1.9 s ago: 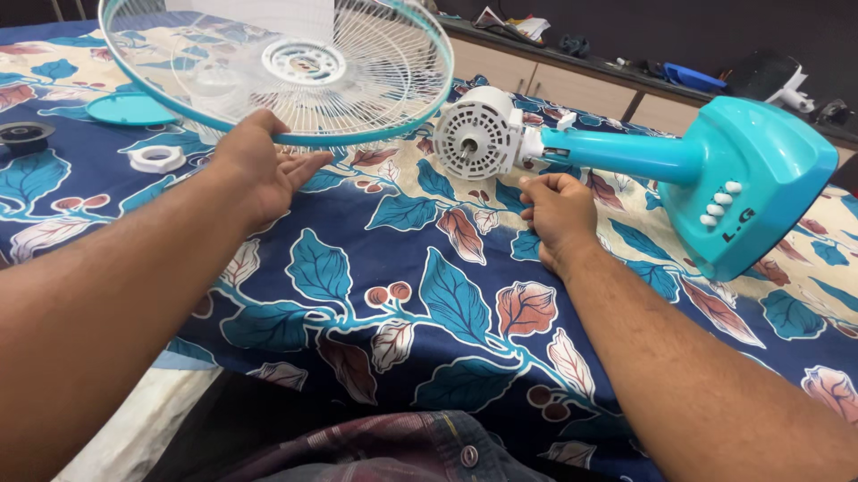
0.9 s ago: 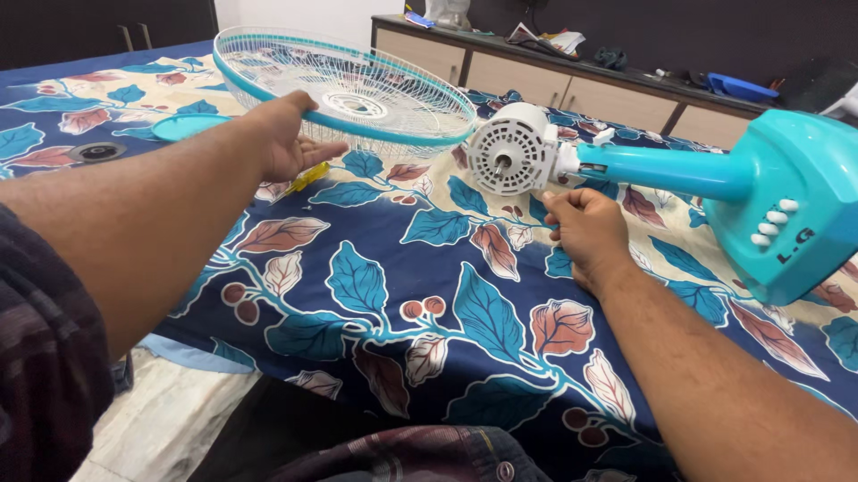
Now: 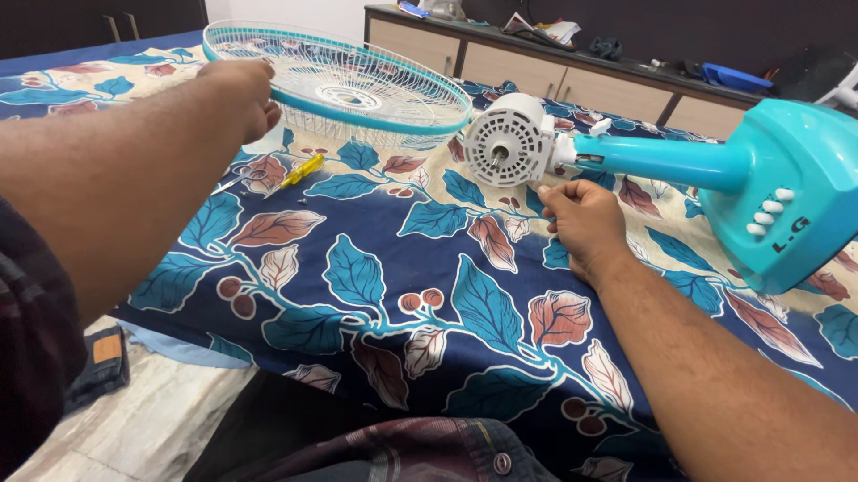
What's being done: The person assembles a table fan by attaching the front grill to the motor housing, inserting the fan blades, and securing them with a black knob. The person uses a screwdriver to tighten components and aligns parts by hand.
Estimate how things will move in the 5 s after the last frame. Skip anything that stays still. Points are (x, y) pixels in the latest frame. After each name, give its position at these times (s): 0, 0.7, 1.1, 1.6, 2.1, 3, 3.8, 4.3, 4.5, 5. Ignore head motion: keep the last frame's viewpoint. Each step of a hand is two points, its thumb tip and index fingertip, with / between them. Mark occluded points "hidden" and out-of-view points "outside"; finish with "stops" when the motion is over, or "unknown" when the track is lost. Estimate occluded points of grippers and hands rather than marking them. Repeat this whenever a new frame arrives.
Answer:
teal-rimmed wire fan grill: (343, 91) (343, 98) (352, 97) (347, 97) (344, 100) (350, 109) (336, 114) (347, 112) (338, 106) (336, 110)
white wire fan grill: (343, 82) (342, 89) (353, 88) (346, 86) (339, 84) (345, 96) (316, 95) (429, 47) (537, 61) (593, 118)
left hand: (267, 68)/(257, 85) (264, 112)/(285, 127) (280, 115)/(294, 122) (282, 110)/(303, 123) (302, 122)/(307, 135) (299, 116)/(308, 136) (268, 97)/(279, 128) (281, 115)/(282, 136) (273, 119)/(281, 135) (274, 122)/(275, 138)
right hand: (541, 189)/(546, 198) (386, 189)/(402, 163) (387, 131)/(389, 128) (376, 141)/(392, 132) (376, 139)/(388, 145) (384, 157)/(397, 145) (382, 128)/(410, 121) (466, 95)/(498, 90) (561, 91)/(589, 90) (637, 138)/(657, 138)

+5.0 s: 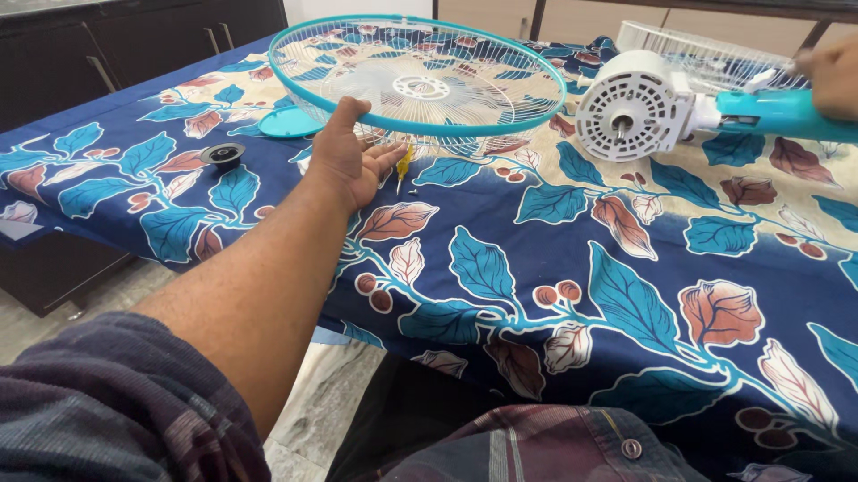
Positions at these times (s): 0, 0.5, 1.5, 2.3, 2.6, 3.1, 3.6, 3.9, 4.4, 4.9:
teal-rimmed wire fan grill: (420, 83) (416, 42) (637, 47) (630, 42) (634, 38) (619, 45) (625, 75) (591, 44) (614, 27) (602, 51)
white wire fan grill: (717, 62) (723, 58) outside stops
teal fan body with white motor: (757, 112) (757, 112) (757, 112) (757, 112) (757, 112) outside outside (855, 106) (856, 96) (838, 103)
left hand: (364, 102)/(361, 118) (346, 104)/(365, 106) (474, 139)/(464, 103) (440, 123)/(438, 86) (434, 122)/(434, 84) (419, 123)/(421, 85) (411, 125)/(415, 92) (416, 131)/(415, 112) (468, 133)/(471, 134) (500, 154)/(466, 150)
right hand: (772, 81)/(801, 79) (809, 75)/(817, 78) (745, 185)/(735, 142) outside/(797, 129) outside outside outside outside outside outside

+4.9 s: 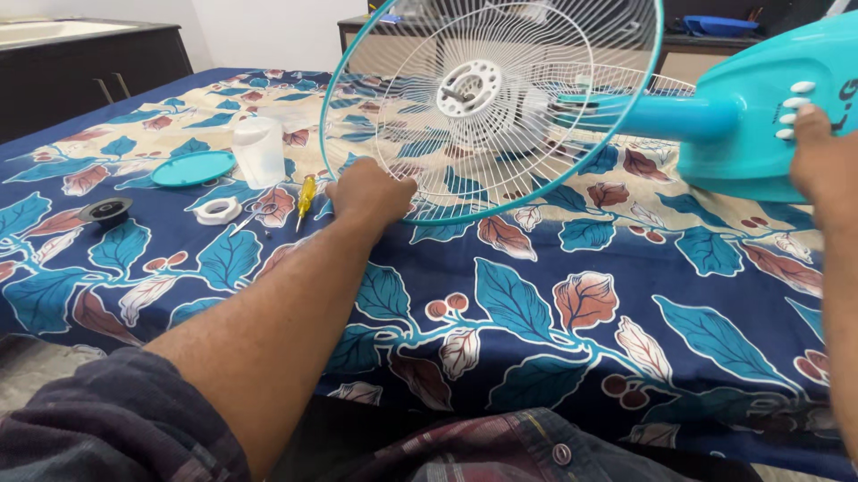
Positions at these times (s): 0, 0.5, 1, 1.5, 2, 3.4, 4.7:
teal-rimmed wire fan grill: (483, 88) (487, 89) (484, 92) (491, 93) (500, 73) (510, 98) (516, 95)
teal fan body with white motor: (677, 118) (677, 130) (677, 130) (704, 125) (690, 102) (698, 121) (759, 127)
left hand: (408, 185)/(378, 184) (414, 181)/(378, 180) (410, 188)/(367, 173) (412, 176)/(374, 165) (393, 143)/(357, 126) (454, 155)/(434, 114) (485, 64)/(480, 81)
right hand: (809, 111)/(798, 107) (643, 129)/(707, 110) (549, 190)/(546, 181) (579, 138)/(598, 103) (593, 106)/(603, 72) (606, 131)/(593, 88) (681, 97)/(683, 38)

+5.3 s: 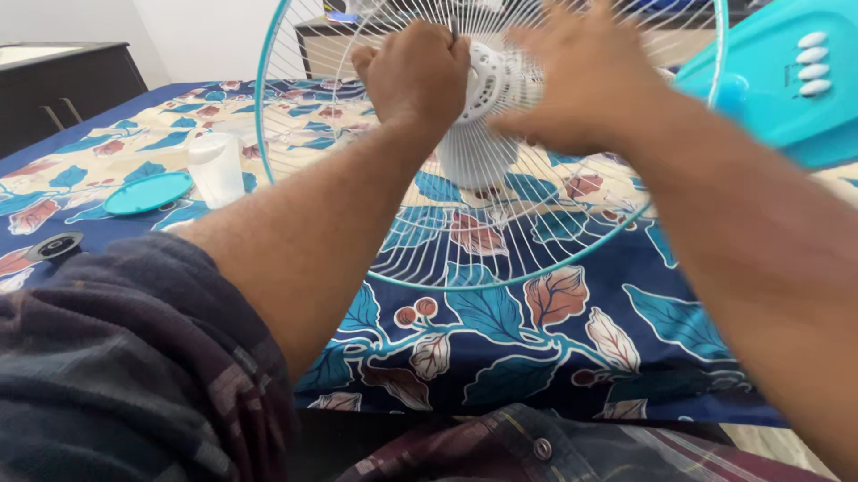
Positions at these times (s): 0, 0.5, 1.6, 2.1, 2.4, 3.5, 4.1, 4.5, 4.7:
teal-rimmed wire fan grill: (489, 83) (499, 100) (502, 110) (495, 105) (492, 97) (502, 99) (497, 109) stops
teal fan body with white motor: (717, 96) (697, 118) stops
white plastic lock nut: (177, 226) (177, 226) (177, 226) (177, 226) (177, 226) (190, 232) (465, 47) (493, 87) (487, 94)
left hand: (464, 37)/(454, 71) (499, 57)/(489, 65) (523, 63)/(514, 74) (503, 70)/(499, 65) (407, 72)/(399, 44) (216, 231)/(182, 217) (478, 74)/(455, 11) (500, 115)/(488, 24) (490, 116)/(478, 13)
right hand: (507, 119)/(529, 10) (476, 170)/(516, 55) (488, 179)/(530, 67) (469, 170)/(525, 71) (470, 170)/(532, 72) (476, 166)/(536, 75) (473, 172)/(535, 75) (471, 170)/(530, 73) (470, 172)/(528, 73)

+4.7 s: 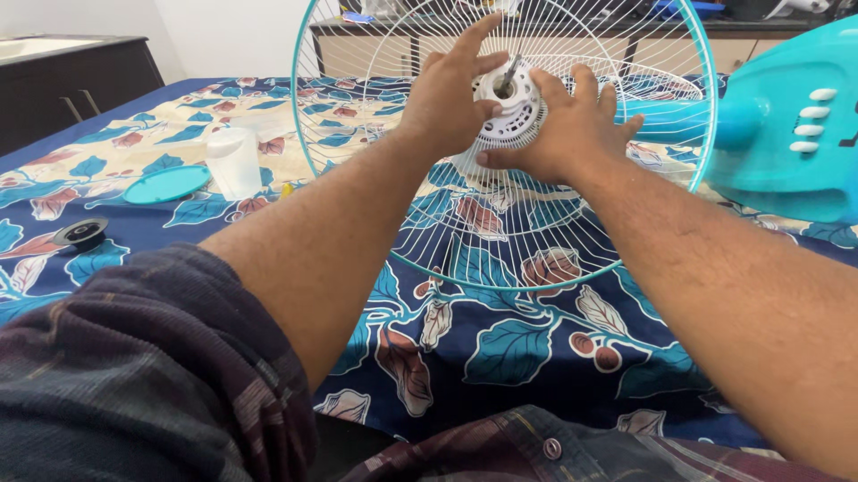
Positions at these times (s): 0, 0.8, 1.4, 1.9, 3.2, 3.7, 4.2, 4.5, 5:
left hand: (503, 113)/(495, 12) (511, 137)/(482, 43) (512, 169)/(448, 26) (512, 169)/(447, 31) (511, 171)/(452, 34) stops
right hand: (481, 168)/(541, 73) (503, 130)/(534, 78) (493, 106)/(530, 77) (497, 102)/(541, 84) (499, 132)/(547, 106) (498, 132)/(552, 118) (491, 135)/(539, 98) (494, 135)/(539, 84) (497, 140)/(528, 77)

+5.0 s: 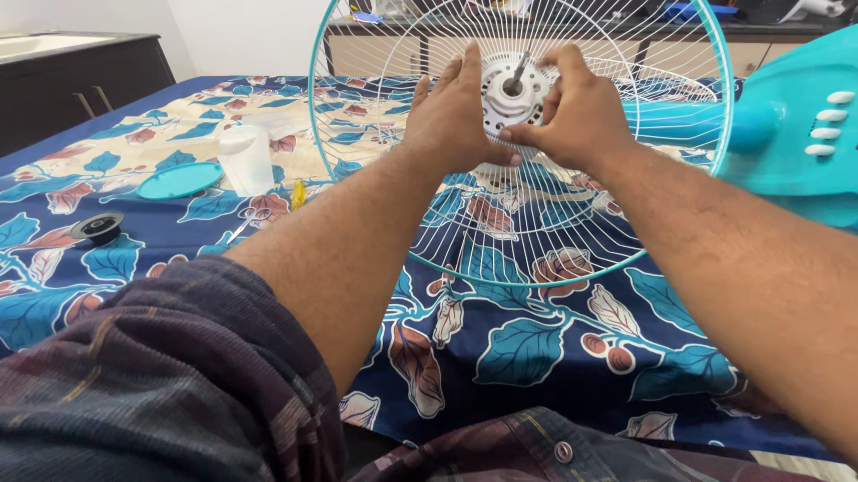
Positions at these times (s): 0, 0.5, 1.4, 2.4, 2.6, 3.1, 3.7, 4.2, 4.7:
left hand: (521, 170)/(465, 40) (520, 170)/(468, 43) (520, 171)/(469, 43) (513, 168)/(469, 40) (494, 125)/(458, 19) (328, 119)/(364, 122) (298, 120)/(373, 114) (334, 124)/(387, 125) (360, 139)/(394, 125)
right hand: (505, 141)/(537, 80) (505, 142)/(532, 117) (506, 143)/(529, 83) (506, 134)/(542, 91) (502, 113)/(530, 66) (527, 116)/(512, 69) (500, 114)/(548, 95) (506, 125)/(546, 98) (494, 91)/(533, 81)

